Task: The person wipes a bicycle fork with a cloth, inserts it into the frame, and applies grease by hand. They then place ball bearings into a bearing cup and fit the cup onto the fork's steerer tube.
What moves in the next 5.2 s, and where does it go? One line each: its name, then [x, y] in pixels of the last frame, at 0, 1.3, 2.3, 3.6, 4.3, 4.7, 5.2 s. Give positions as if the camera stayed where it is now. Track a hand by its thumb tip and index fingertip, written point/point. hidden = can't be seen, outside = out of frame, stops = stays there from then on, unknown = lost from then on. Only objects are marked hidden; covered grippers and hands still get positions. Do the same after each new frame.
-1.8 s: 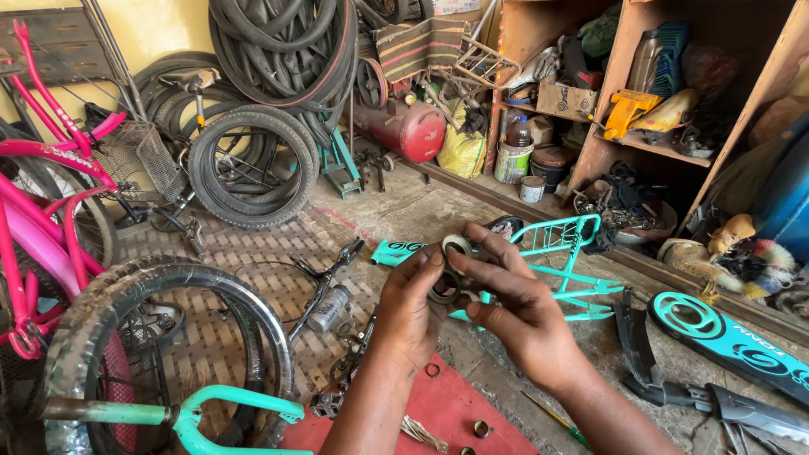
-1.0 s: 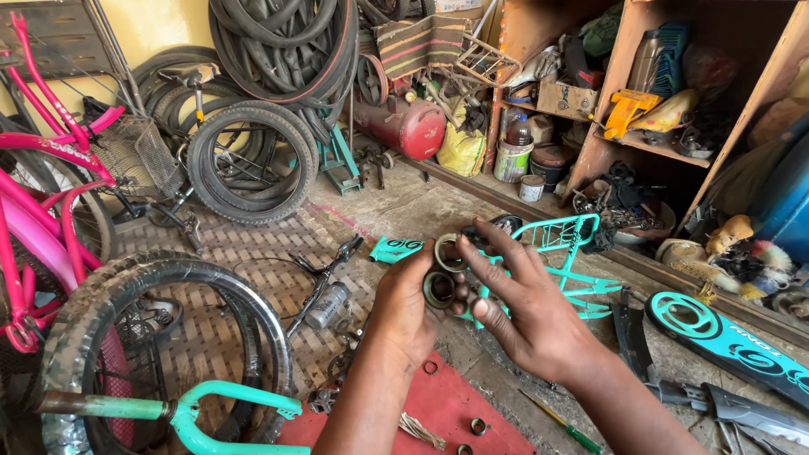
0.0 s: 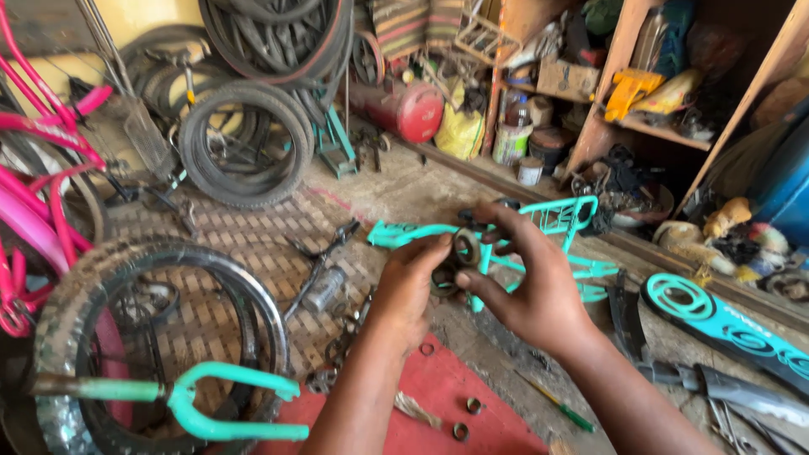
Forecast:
crumpled beige grease packet: [415, 408] [415, 408] [415, 408] [352, 277] [305, 280] [323, 284] [327, 284]
metal bearing cup: [465, 248] [453, 367] [448, 357] [443, 402] stops
metal bearing cup: [444, 279] [431, 387] [434, 397] stops
left hand: [442, 236]/[460, 243] [437, 393]/[425, 377] [380, 343]/[370, 332] [296, 296]/[294, 317] [333, 265]/[300, 246] [336, 287]/[316, 265] [335, 292]/[323, 270]
right hand: [464, 281]/[486, 209] [456, 380]/[449, 358] [438, 360]/[438, 359] [366, 311]/[366, 299] [341, 287]/[343, 239] [328, 296]/[332, 240] [325, 296]/[326, 242]

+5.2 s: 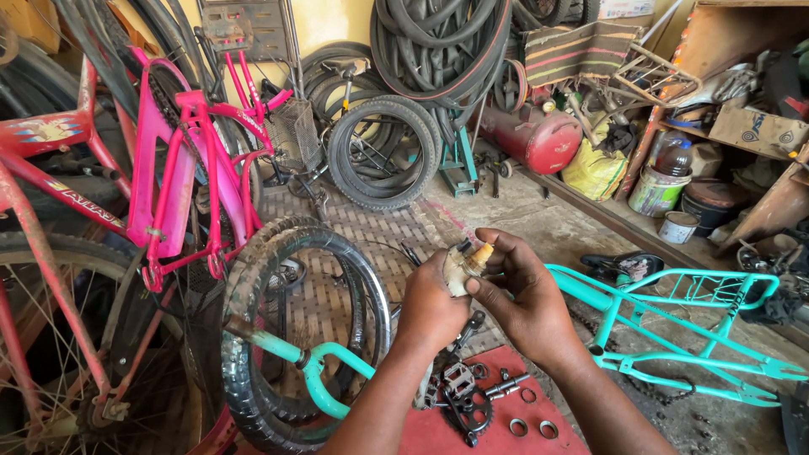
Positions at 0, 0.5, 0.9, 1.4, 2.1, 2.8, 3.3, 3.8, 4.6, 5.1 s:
crumpled beige grease packet: [458, 276] [454, 277] [453, 279] [455, 280] [459, 283] [450, 335] [433, 347] [429, 350] [439, 352] [451, 349]
left hand: [475, 284]/[467, 260] [474, 285]/[470, 263] [475, 286]/[467, 266] [479, 293]/[464, 266] [491, 300]/[464, 259] [479, 268]/[478, 266] [478, 266]/[469, 260] [478, 268]/[467, 259] [484, 273]/[480, 268] [472, 261]/[474, 260]
right hand: [470, 285]/[481, 234] [466, 289]/[475, 242] [465, 289]/[470, 249] [473, 284]/[487, 239] [480, 282]/[500, 243] [485, 282]/[485, 250] [505, 272]/[489, 242] [509, 278]/[496, 255] [505, 288]/[510, 221] [509, 289]/[513, 216]

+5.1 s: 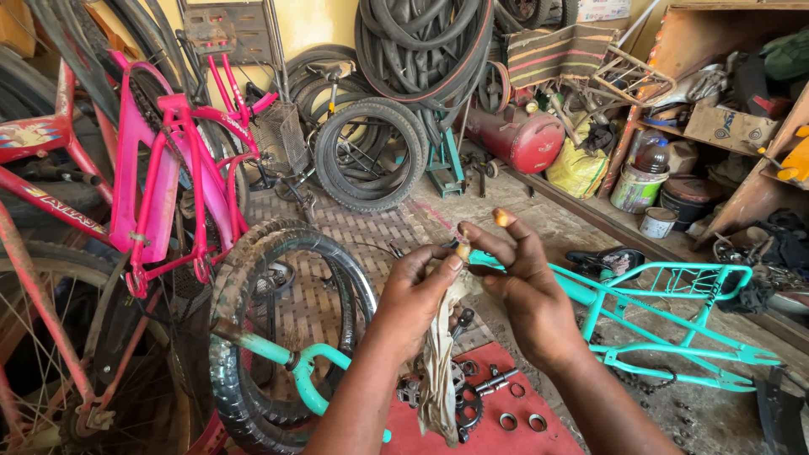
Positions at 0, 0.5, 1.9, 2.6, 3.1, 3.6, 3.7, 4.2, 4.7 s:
teal bicycle fork: [302, 361] [302, 361] [302, 378] [428, 327] [574, 301] [554, 292] [558, 293] [543, 296] [548, 304]
crumpled beige grease packet: [439, 348] [433, 345] [387, 396] stops
left hand: [457, 260]/[459, 260] [451, 259]/[456, 258] [270, 338]/[249, 347] [394, 223]/[384, 219] [479, 195]/[490, 184] [489, 198]/[498, 185] [478, 198]/[494, 183] [451, 200]/[468, 183] [463, 203]/[483, 186]
right hand: [494, 286]/[496, 216] [489, 286]/[493, 219] [426, 394]/[410, 354] [465, 308]/[474, 236] [546, 318]/[561, 233] [556, 323]/[558, 268] [550, 332]/[543, 268] [543, 341]/[529, 266] [561, 316]/[535, 264]

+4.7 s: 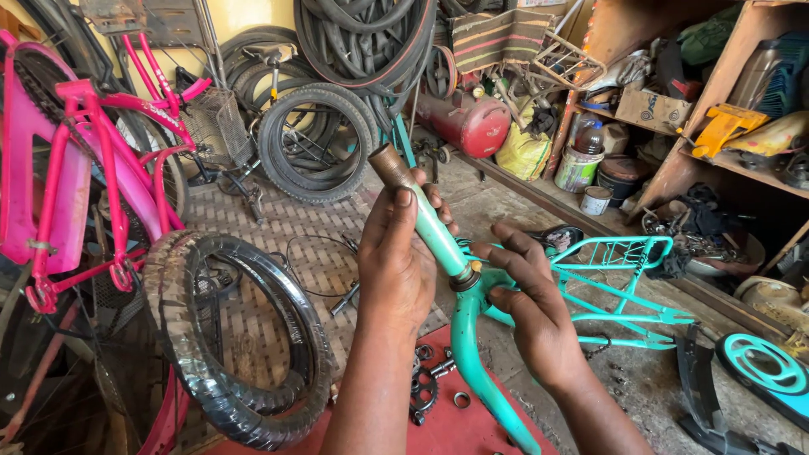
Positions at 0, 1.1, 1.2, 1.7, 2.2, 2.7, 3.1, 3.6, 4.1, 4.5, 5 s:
teal bicycle fork: [470, 291] [467, 279] [469, 281] [448, 300] [445, 296] [444, 297] [439, 287] [446, 289] [439, 281] [453, 286] [444, 305]
left hand: [403, 194]/[423, 176] [398, 195]/[398, 180] [401, 196]/[407, 171] [383, 194]/[389, 185] [363, 196]/[376, 194] [357, 197]/[393, 188] [373, 189]/[386, 184] [407, 193]/[407, 196] [386, 183]/[385, 182] [417, 185]/[420, 178] [399, 207]/[412, 190]
right hand: [503, 300]/[478, 251] [485, 302]/[491, 244] [468, 314]/[496, 238] [465, 340]/[462, 258] [473, 323]/[452, 264] [465, 337]/[444, 262] [469, 334]/[453, 260] [468, 324]/[452, 254] [458, 316]/[465, 252] [447, 321]/[483, 235] [465, 332]/[450, 265]

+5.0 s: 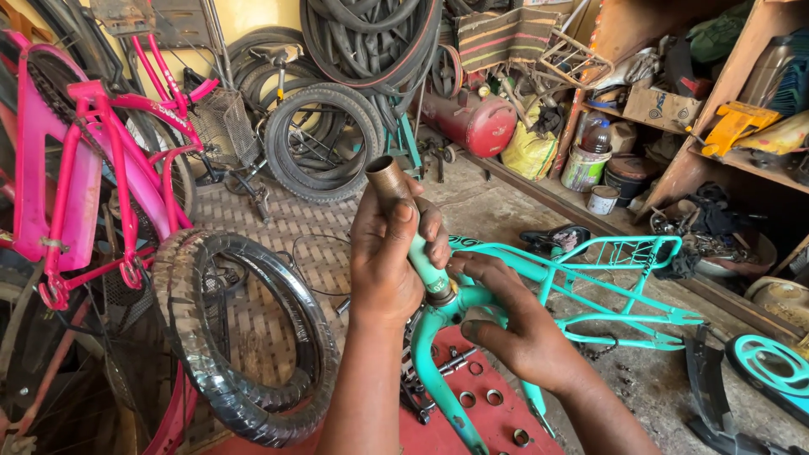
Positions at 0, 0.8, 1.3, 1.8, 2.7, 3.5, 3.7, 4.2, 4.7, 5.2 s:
teal bicycle fork: [447, 305] [439, 297] [445, 298] [441, 290] [436, 296] [330, 342] [317, 349] [296, 373] [273, 398] [325, 394]
crumpled beige grease packet: [342, 392] [342, 392] [342, 392] [342, 392] [342, 392] [342, 392] [342, 392] [352, 407] [305, 379] [216, 388]
left hand: [402, 206]/[415, 189] [393, 187]/[387, 178] [412, 185]/[399, 184] [395, 179]/[382, 179] [404, 183]/[399, 190] [337, 243]/[326, 260] [329, 254]/[314, 269] [311, 262]/[300, 271] [283, 260]/[280, 257] [278, 243]/[296, 239]
right hand: [469, 332]/[454, 264] [465, 346]/[443, 262] [461, 308]/[454, 250] [436, 333]/[476, 255] [470, 310]/[481, 256] [409, 400]/[411, 381] outside/[384, 427] [389, 436]/[385, 415] [393, 333]/[389, 305] [380, 389]/[351, 335]

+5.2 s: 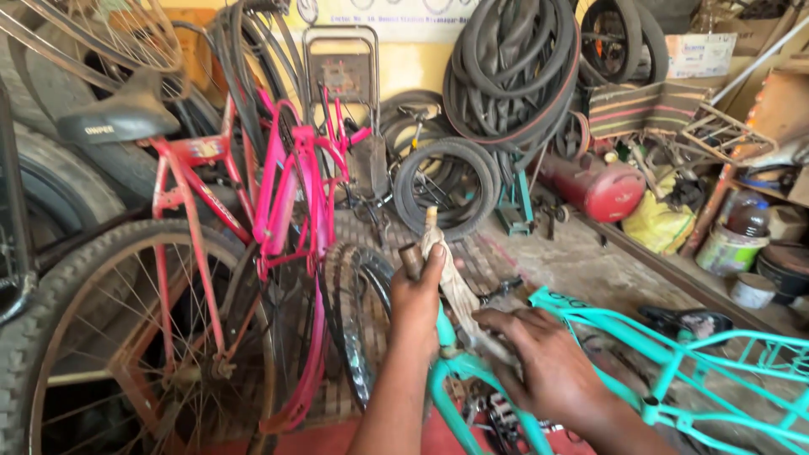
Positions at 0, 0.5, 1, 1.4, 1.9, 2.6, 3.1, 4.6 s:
teal bicycle fork: [453, 361] [465, 376] [475, 371] [479, 374] [481, 375] [482, 378] [449, 364] [454, 334]
crumpled beige grease packet: [458, 293] [482, 304] [486, 307] [489, 311] [490, 317] [492, 321] [528, 339] [523, 411]
left hand: [439, 250]/[446, 251] [484, 283]/[484, 272] [492, 285]/[491, 280] [494, 284]/[492, 282] [493, 284]/[493, 283] [497, 284]/[495, 285] [452, 264]/[452, 269] [416, 242]/[420, 252]
right hand: [497, 363]/[484, 317] [495, 278]/[506, 244] [495, 280]/[512, 241] [498, 281]/[511, 241] [499, 280]/[510, 247] [501, 281]/[516, 252] [534, 290]/[561, 250] [469, 349]/[454, 301]

